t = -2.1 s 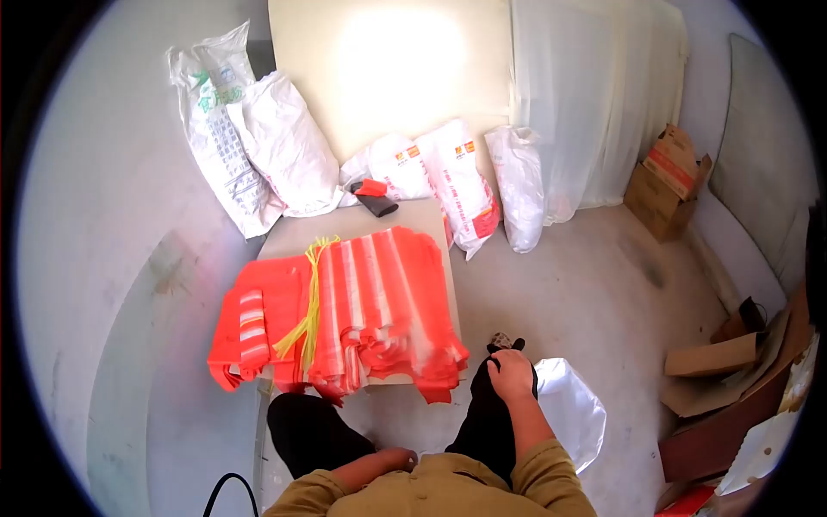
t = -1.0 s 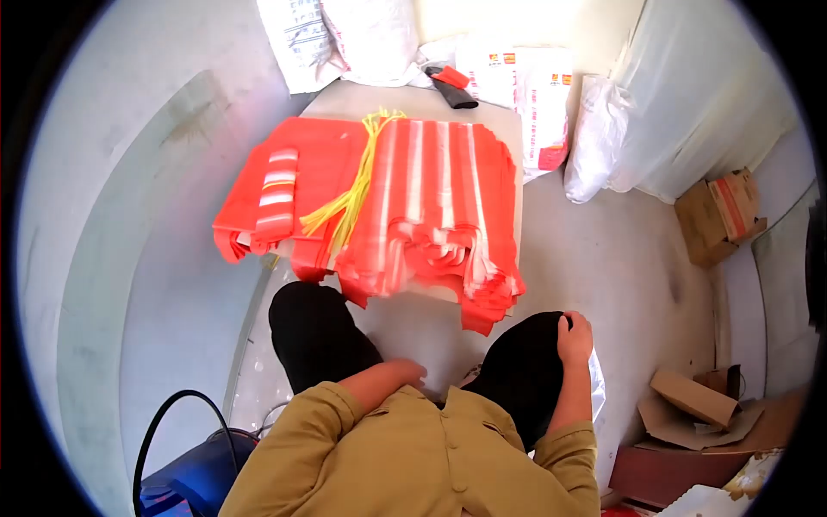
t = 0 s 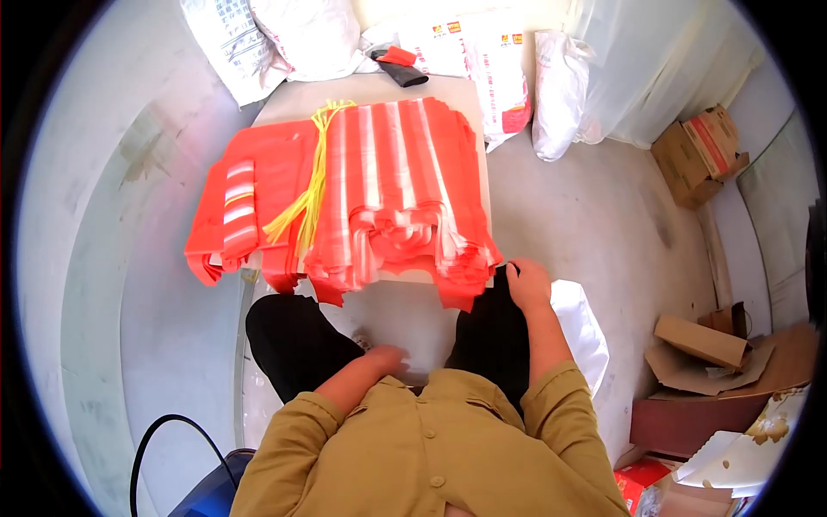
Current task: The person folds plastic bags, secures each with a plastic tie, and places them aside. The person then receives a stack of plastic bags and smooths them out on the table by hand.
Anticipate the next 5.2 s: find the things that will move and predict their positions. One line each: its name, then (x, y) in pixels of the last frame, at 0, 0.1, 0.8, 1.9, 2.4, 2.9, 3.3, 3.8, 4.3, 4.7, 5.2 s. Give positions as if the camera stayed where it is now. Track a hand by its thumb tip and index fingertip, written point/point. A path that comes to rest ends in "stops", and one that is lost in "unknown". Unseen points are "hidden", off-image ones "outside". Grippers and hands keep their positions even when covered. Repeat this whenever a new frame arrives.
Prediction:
right hand: (511, 265)/(513, 264) (512, 266)/(513, 264) (531, 272)/(532, 271) (547, 277)/(552, 273) (542, 275)/(548, 269) (528, 272)/(533, 263) (530, 272)/(536, 265) (533, 273)/(539, 267) (543, 278)/(548, 274) (538, 278)/(541, 276) (526, 273)/(528, 273)

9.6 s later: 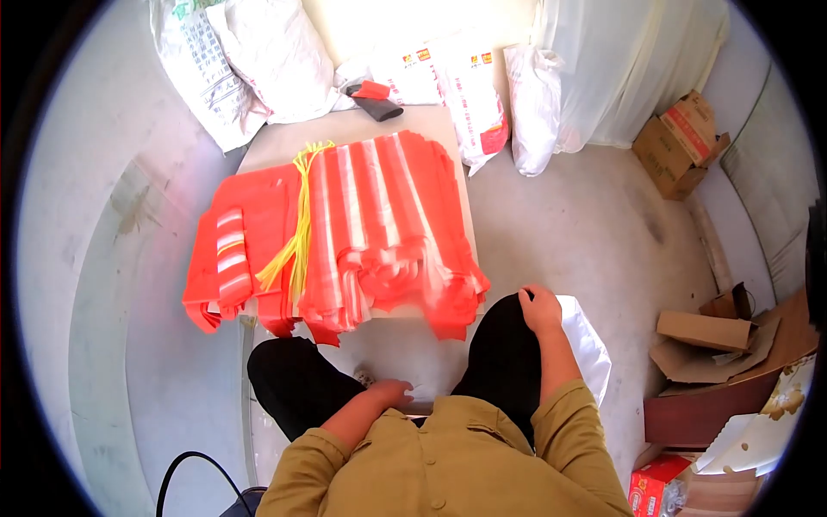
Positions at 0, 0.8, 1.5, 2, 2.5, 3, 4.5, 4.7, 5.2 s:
right hand: (522, 291)/(524, 292) (521, 291)/(524, 291) (467, 260)/(470, 250) (434, 270)/(445, 246) (433, 265)/(436, 257) (456, 249)/(465, 233) (442, 218)/(437, 207) (470, 274)/(463, 274) (443, 301)/(437, 297)

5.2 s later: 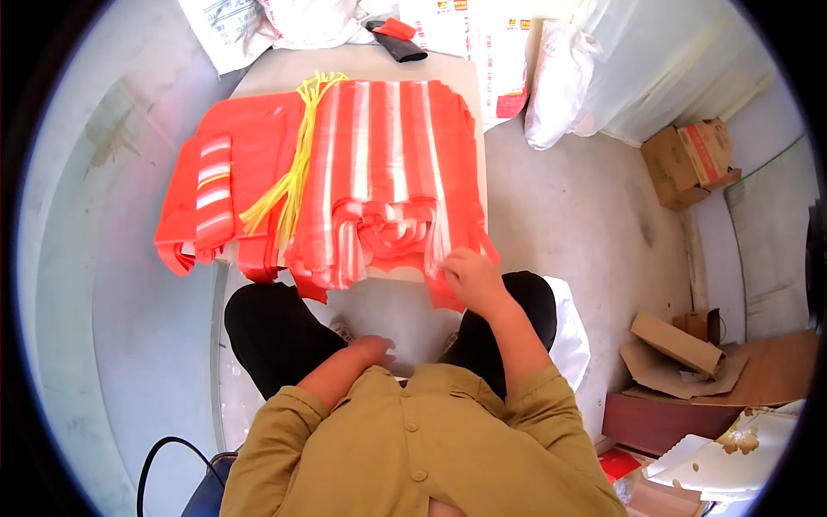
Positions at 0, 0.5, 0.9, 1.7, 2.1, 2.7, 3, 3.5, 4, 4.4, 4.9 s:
right hand: (450, 271)/(444, 266) (434, 318)/(429, 311) (425, 354)/(421, 343) (409, 367)/(399, 349) (407, 370)/(397, 356) (406, 372)/(391, 353) stops

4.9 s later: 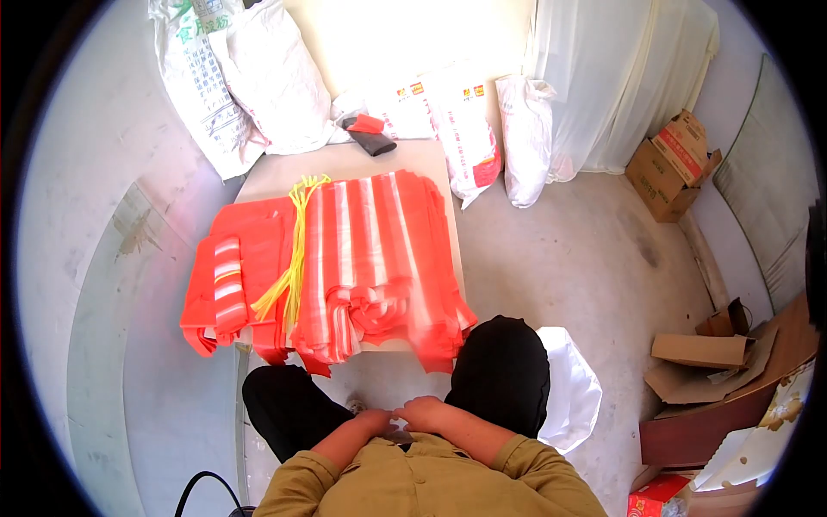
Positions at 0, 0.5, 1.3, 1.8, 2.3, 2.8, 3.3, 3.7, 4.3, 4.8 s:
left hand: (400, 430)/(394, 422) (399, 431)/(396, 421) (397, 431)/(394, 421) (398, 428)/(394, 422) (397, 430)/(394, 420) (395, 427)/(394, 421) (399, 438)/(395, 424) (400, 426)/(399, 415) (409, 414)/(405, 416) (393, 426)/(389, 425)

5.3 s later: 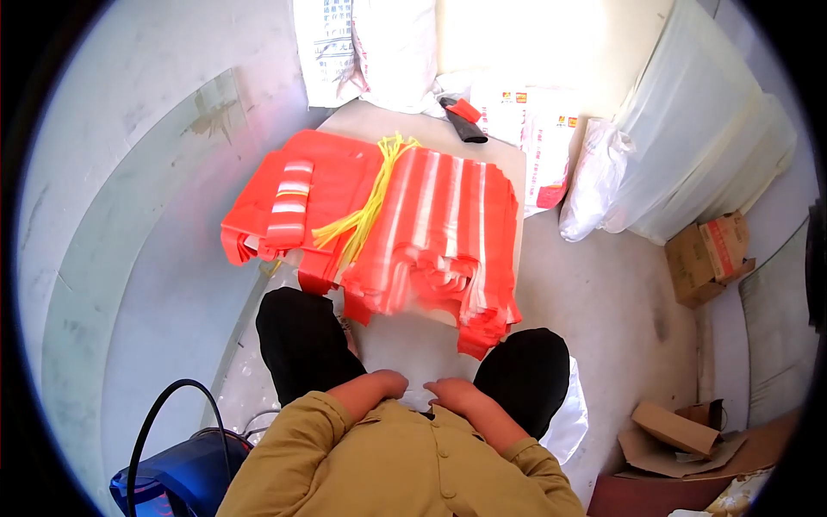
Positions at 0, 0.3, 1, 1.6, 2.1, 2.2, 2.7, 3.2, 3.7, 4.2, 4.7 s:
red and white striped plastic bag: (442, 221) (442, 221) (442, 221) (442, 232) (443, 231) (444, 231) (442, 219) (447, 221) (438, 234) (439, 242) (440, 242)
left hand: (399, 394)/(397, 394) (423, 388)/(424, 388) (433, 272)/(435, 257) (430, 278)/(434, 268) (424, 280)/(430, 274) (420, 259)/(424, 251) (366, 206)/(375, 210) (390, 210)/(377, 202) (370, 249)/(367, 225) (404, 238)/(406, 220) (424, 235)/(429, 223)
right hand: (431, 404)/(425, 388) (433, 414)/(424, 400) (427, 409)/(422, 396) (447, 268)/(448, 268) (444, 253)/(445, 243) (443, 247)/(443, 241) (448, 231)/(448, 233) (452, 230)/(451, 230) (435, 268)/(430, 259) (436, 281)/(428, 271) (436, 279)/(429, 270)

